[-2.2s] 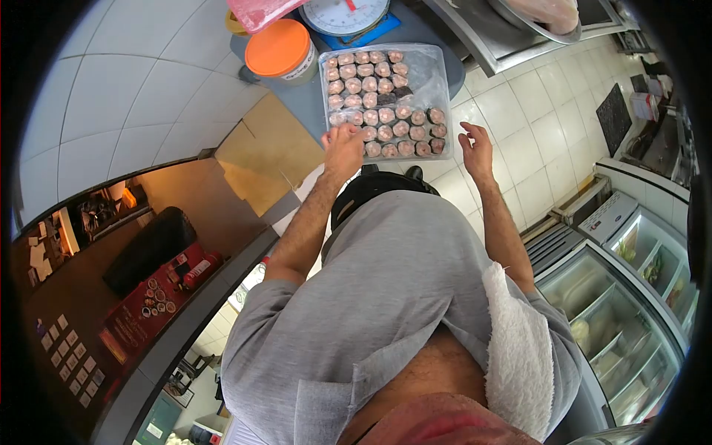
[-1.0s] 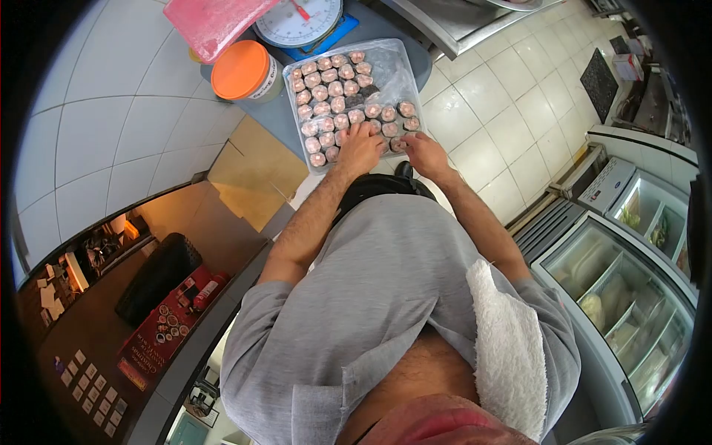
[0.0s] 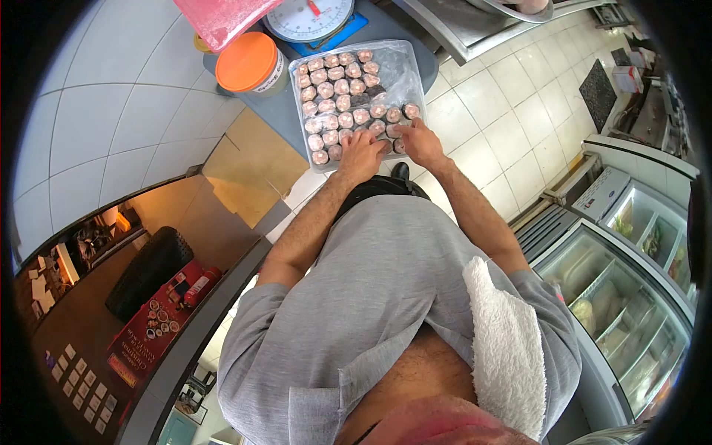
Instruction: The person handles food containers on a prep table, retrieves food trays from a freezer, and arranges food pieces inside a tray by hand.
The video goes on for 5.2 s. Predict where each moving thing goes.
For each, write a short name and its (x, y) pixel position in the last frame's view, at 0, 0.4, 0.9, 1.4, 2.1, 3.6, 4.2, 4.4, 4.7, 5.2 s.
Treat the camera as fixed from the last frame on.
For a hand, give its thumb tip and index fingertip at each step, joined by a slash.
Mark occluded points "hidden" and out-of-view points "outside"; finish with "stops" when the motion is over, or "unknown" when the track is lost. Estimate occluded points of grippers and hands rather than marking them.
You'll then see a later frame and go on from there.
left hand: (380, 156)/(385, 147) (379, 157)/(384, 146) (373, 165)/(378, 151) (336, 162)/(336, 150) (316, 137)/(315, 126) (373, 157)/(378, 148) (377, 158)/(380, 150) (334, 127)/(334, 124) (307, 118)/(306, 113) (315, 115)/(314, 109)
right hand: (403, 139)/(397, 129) (415, 152)/(409, 150) (418, 141)/(417, 131) (408, 122)/(410, 106) (417, 115)/(412, 107) (425, 116)/(419, 103) (406, 144)/(400, 141) (411, 128)/(405, 121) (417, 104)/(411, 95) (424, 110)/(418, 101)

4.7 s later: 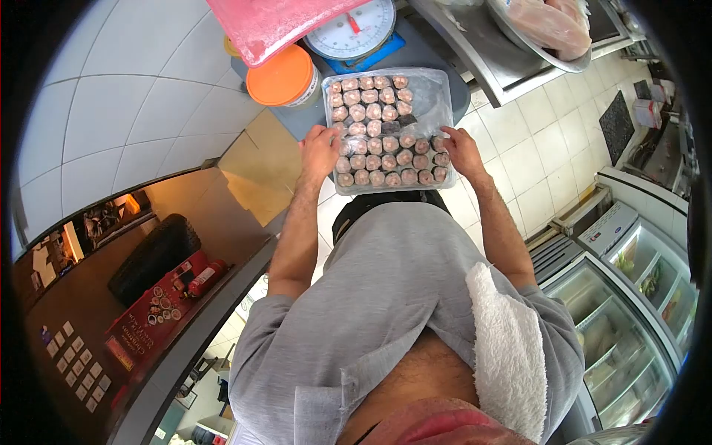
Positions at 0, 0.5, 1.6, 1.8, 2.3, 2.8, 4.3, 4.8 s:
left hand: (337, 141)/(337, 135) (346, 140)/(346, 132) (347, 147)/(345, 137) (347, 146)/(345, 136) (346, 147)/(345, 138) (346, 147)/(344, 137) (342, 137)/(338, 125) (345, 120)/(338, 109)
right hand: (447, 141)/(442, 130) (452, 146)/(448, 136) (451, 152)/(445, 140) (453, 152)/(448, 140) (451, 152)/(446, 140) (452, 151)/(446, 140) (453, 152)/(449, 140) (457, 151)/(453, 140)

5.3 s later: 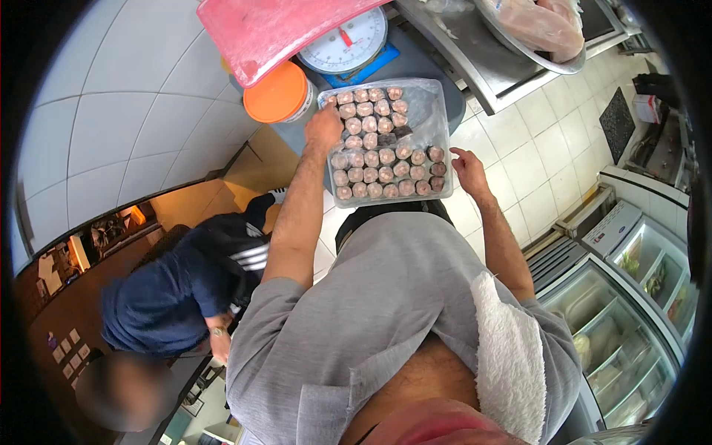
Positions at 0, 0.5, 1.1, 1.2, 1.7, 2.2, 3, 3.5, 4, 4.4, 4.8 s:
left hand: (337, 114)/(333, 102) (342, 114)/(346, 104) (347, 133)/(354, 127) (346, 140)/(355, 135) (356, 149)/(366, 142) (365, 131)/(366, 119) (369, 115)/(379, 102) (370, 114)/(378, 99) (365, 129)/(371, 116) (341, 161)/(344, 148) (333, 154)/(337, 143)
right hand: (456, 161)/(451, 150) (457, 161)/(452, 150) (455, 159)/(451, 148) (455, 159)/(451, 147) (454, 158)/(450, 147) (457, 159)/(452, 148) (461, 162)/(457, 151) (460, 163)/(456, 151) (459, 164)/(455, 153) (445, 173)/(440, 163) (445, 165)/(440, 154)

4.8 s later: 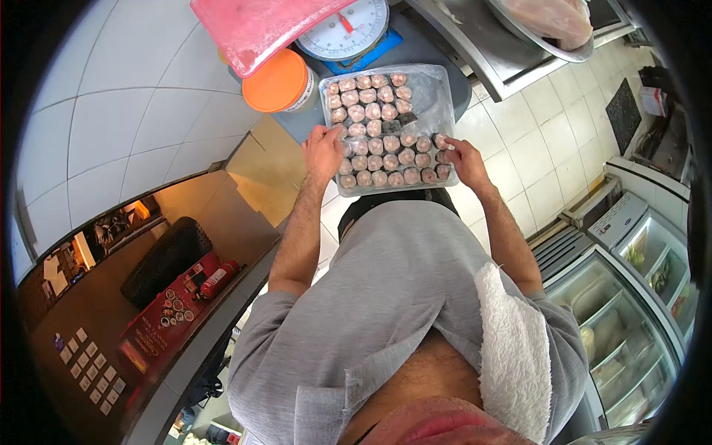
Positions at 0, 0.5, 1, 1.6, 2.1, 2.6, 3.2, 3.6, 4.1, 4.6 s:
left hand: (336, 143)/(340, 131) (354, 165)/(352, 132) (388, 172)/(390, 136) (412, 183)/(422, 168) (342, 137)/(345, 128) (340, 132)/(340, 124) (343, 115)/(337, 99) (341, 103)/(337, 86) (345, 99)/(346, 85) (354, 111)/(351, 93)

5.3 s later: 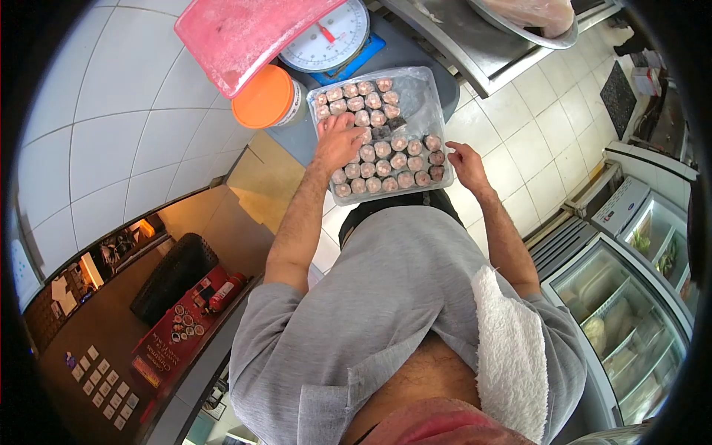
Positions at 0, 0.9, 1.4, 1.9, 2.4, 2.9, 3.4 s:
left hand: (358, 142)/(364, 133) (363, 108)/(359, 92) (364, 103)/(372, 95) (375, 118)/(376, 104) (385, 130)/(392, 120) (391, 126)/(395, 113) (378, 111)/(372, 96)

